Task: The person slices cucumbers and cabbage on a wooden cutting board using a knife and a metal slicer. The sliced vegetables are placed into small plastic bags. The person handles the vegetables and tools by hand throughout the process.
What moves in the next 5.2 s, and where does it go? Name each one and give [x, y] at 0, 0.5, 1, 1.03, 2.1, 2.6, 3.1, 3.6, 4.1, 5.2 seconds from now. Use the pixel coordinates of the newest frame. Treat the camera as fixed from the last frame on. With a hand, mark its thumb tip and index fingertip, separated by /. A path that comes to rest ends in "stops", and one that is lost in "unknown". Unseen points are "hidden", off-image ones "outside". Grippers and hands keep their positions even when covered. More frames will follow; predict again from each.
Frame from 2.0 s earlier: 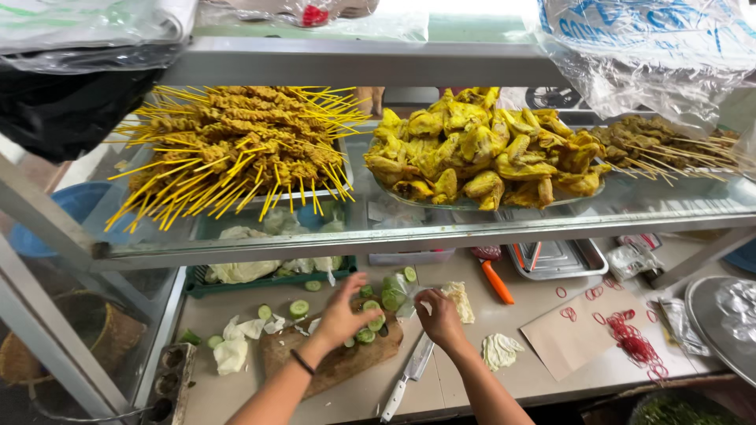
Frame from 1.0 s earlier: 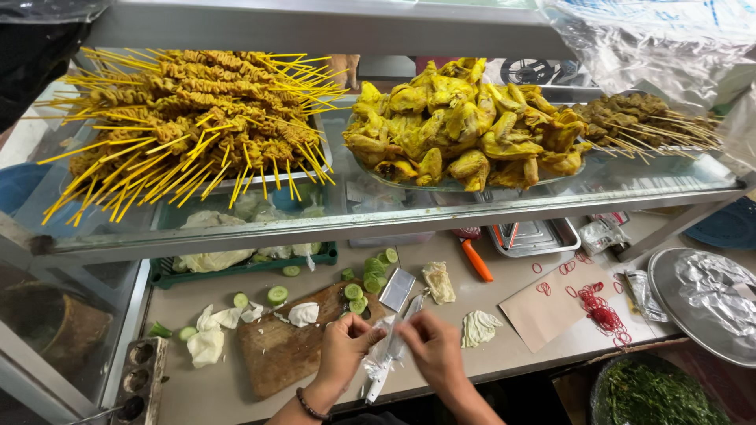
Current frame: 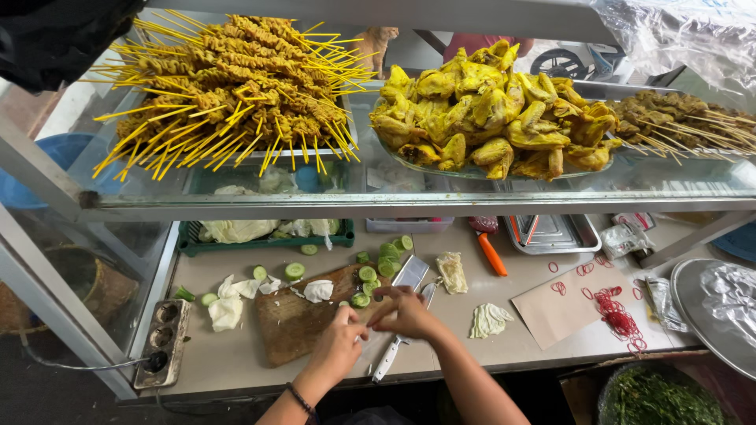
small clear plastic bag: [364, 321] [330, 310] [330, 305] [330, 304] [346, 310] [330, 323] [287, 328] [299, 352] [269, 373] [270, 356]
small white cabbage piece: [318, 290] [318, 290] [318, 290] [318, 290] [318, 290] [318, 290] [321, 288] [298, 288] [272, 299] [252, 285]
bunch of cucumber slices: [365, 294] [365, 294] [358, 301] [358, 301] [359, 301] [323, 328] [303, 346] [283, 364] hidden [234, 389]
left hand: [355, 341]/[363, 338] [316, 308]/[324, 308] [316, 307]/[324, 303] [317, 307]/[324, 303] [352, 324]/[343, 302] [338, 332]/[327, 309] [291, 334]/[284, 319] [297, 358]/[296, 343] [269, 374]/[266, 358] [271, 357]/[268, 345]
right hand: [382, 322]/[376, 318] [361, 279]/[366, 257] [364, 312]/[345, 301] [362, 313]/[345, 300] [357, 320]/[358, 296] [343, 301]/[344, 295] [323, 296]/[327, 287] [302, 284]/[303, 282] [266, 294]/[281, 269] [247, 280]/[254, 266]

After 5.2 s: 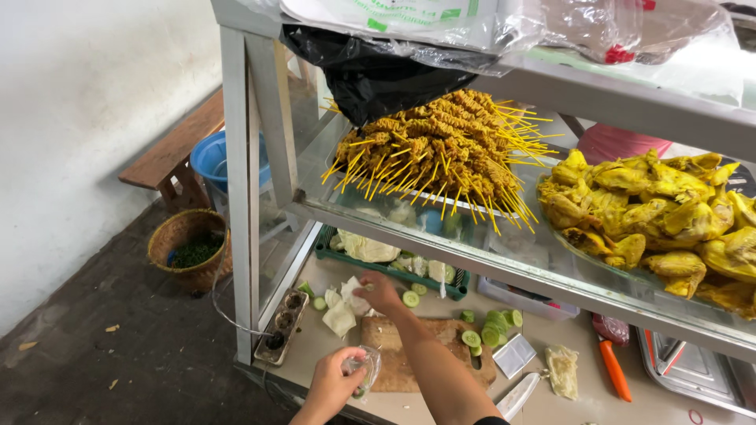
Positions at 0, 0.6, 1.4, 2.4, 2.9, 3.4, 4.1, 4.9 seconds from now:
small clear plastic bag: [363, 368] [369, 363] [446, 344] [496, 361] [499, 379] [485, 411] outside [518, 401]
left hand: [365, 369]/[363, 357] [372, 361]/[371, 349] [439, 337]/[456, 323] [497, 353]/[510, 343] [493, 366]/[510, 366] [513, 403]/[503, 418] [485, 411]/[488, 410] [522, 394]/[522, 393]
right hand: [352, 289]/[361, 278] [353, 302]/[356, 288] [448, 347]/[450, 333] [489, 389]/[495, 373] [519, 365]/[523, 370] [525, 358]/[540, 390] [502, 424]/[488, 389] [530, 391]/[531, 387]

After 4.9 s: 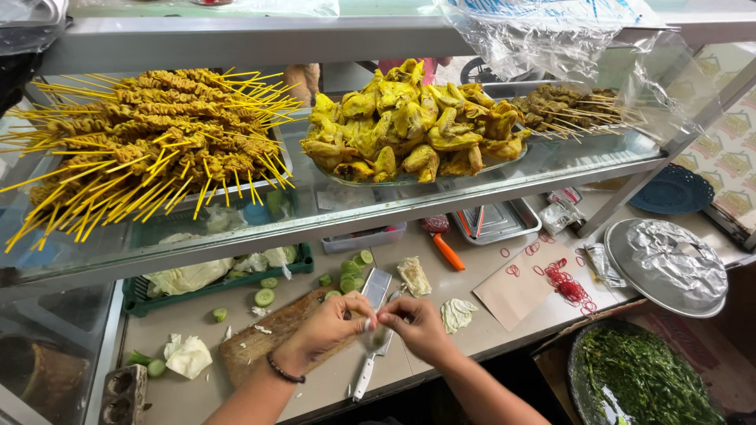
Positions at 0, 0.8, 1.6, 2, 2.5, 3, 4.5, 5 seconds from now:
small clear plastic bag: [376, 333] [371, 368] [325, 346] hidden hidden hidden hidden hidden
small clear plastic bag: hidden hidden hidden [379, 279] [380, 301] [364, 312] [293, 343] [276, 351]
thick cucumber slices: hidden hidden hidden hidden [347, 277] [347, 277] [350, 282] [265, 347]
left hand: [375, 326]/[376, 325] [370, 362]/[372, 358] [325, 329]/[329, 327] [299, 282]/[286, 269] [345, 287]/[357, 287] [352, 312]/[358, 310] [300, 353]/[306, 356] [290, 356]/[283, 335]
right hand: [382, 318]/[382, 315] [374, 361]/[378, 357] [365, 307]/[365, 302] [375, 292]/[382, 287] [374, 275]/[384, 280] [363, 292]/[379, 297] [348, 288]/[348, 268] [276, 352]/[279, 340]

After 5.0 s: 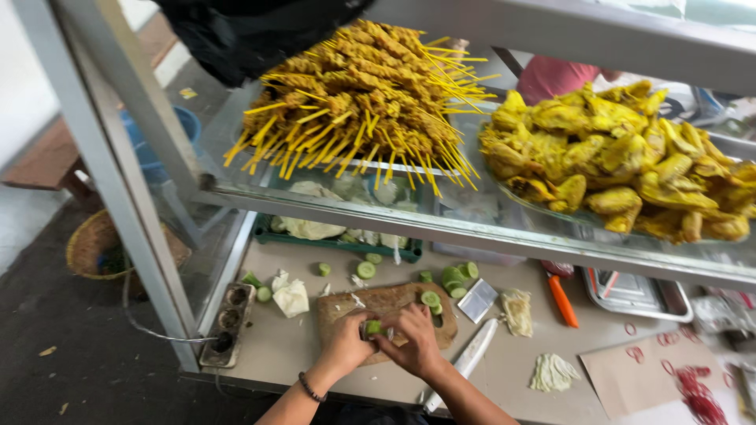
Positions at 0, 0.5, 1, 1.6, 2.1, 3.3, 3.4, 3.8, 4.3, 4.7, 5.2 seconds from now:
white-handled kitchen knife: [464, 362] [464, 362] [464, 362] [484, 351] [402, 327] [427, 304] [451, 305] [456, 320] stops
small clear plastic bag: [374, 332] [333, 389] [331, 383] [351, 363] [351, 363] [350, 362] [348, 364] [353, 341] [396, 312] [438, 321] [445, 323]
large cabbage chunk: [292, 297] [291, 299] [363, 316] [372, 312] [374, 313] [368, 322] [368, 323] [378, 340] stops
cut cabbage wedge: hidden hidden hidden hidden hidden [383, 309] [383, 309] [383, 309] [410, 298] [440, 313] [443, 325]
thick cucumber slices: [372, 327] [347, 362] [326, 393] [346, 373] [347, 371] [346, 369] [344, 371] hidden hidden hidden hidden
left hand: [382, 341]/[380, 318] [336, 377]/[333, 372] [350, 339]/[337, 348] [367, 315]/[356, 308] [365, 314]/[357, 310] [363, 327]/[344, 304] [359, 334]/[342, 316] [341, 331]/[353, 331] [380, 297]/[392, 294] [423, 315]/[442, 300] [434, 306]/[452, 294]
right hand: [377, 334]/[384, 324] [292, 302]/[296, 278] [392, 313]/[395, 293] [475, 388]/[489, 371] [406, 357]/[411, 351] [414, 336]/[420, 328] [425, 324]/[434, 318] [396, 328]/[393, 304] [423, 314]/[423, 295] [448, 334]/[442, 309] [455, 317]/[454, 304]

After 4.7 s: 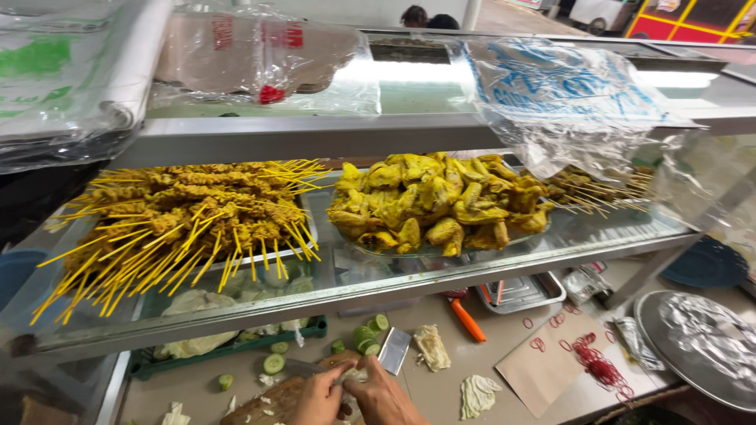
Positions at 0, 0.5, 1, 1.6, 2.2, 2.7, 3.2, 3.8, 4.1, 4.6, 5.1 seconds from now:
small clear plastic bag: [351, 387] [354, 388] [376, 382] outside [357, 391] [371, 395] [363, 387] [362, 391] [354, 403] [365, 411] hidden
cut cabbage wedge: [353, 378] [355, 390] [376, 380] hidden hidden hidden hidden hidden hidden hidden hidden
left hand: [338, 385]/[354, 362] [342, 373]/[357, 354] [361, 397]/[365, 341] outside/[393, 415] [358, 374]/[363, 373] [376, 377]/[380, 372] [356, 363]/[360, 360] [362, 382]/[366, 382] [349, 387]/[354, 391] [356, 391]/[358, 388] [257, 307]/[264, 309]
right hand: [359, 399]/[345, 375] [359, 379]/[355, 365] [372, 362]/[377, 355] outside/[334, 418] [379, 360]/[373, 369] [379, 360]/[374, 362] [365, 375]/[370, 368] [367, 378]/[369, 375] [356, 403]/[356, 394] [366, 376]/[367, 377] [395, 362]/[395, 362]

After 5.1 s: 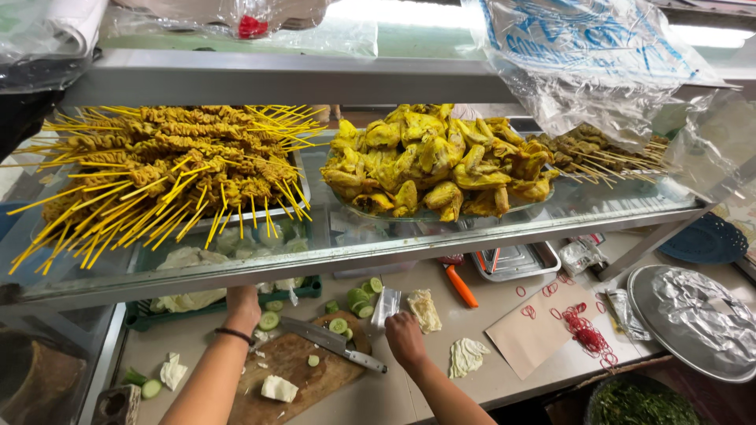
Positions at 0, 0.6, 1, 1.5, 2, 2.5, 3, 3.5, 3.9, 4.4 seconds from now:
small clear plastic bag: [387, 309] [401, 332] [355, 351] [322, 376] [338, 379] [343, 371] [342, 375] [330, 388] [331, 387] [282, 412]
round cucumber slice: hidden hidden [336, 328] [336, 328] [336, 328] [336, 328] [336, 328] [336, 328] [341, 329] [277, 416]
left hand: [251, 269]/[258, 272] [378, 327]/[385, 325] [367, 354]/[350, 363] [305, 383]/[294, 375] [324, 373]/[331, 375] [336, 374]/[339, 362] [347, 381]/[342, 361] [333, 391]/[330, 372] [334, 391]/[331, 373] [288, 422]/[276, 396]
right hand: [388, 326]/[388, 327] [394, 312]/[397, 310] [347, 381]/[373, 367] [336, 394]/[334, 397] [368, 315]/[356, 302] [367, 325]/[375, 316] [376, 323]/[377, 320] [372, 308]/[372, 299] [337, 319]/[342, 314] [280, 364]/[284, 353]

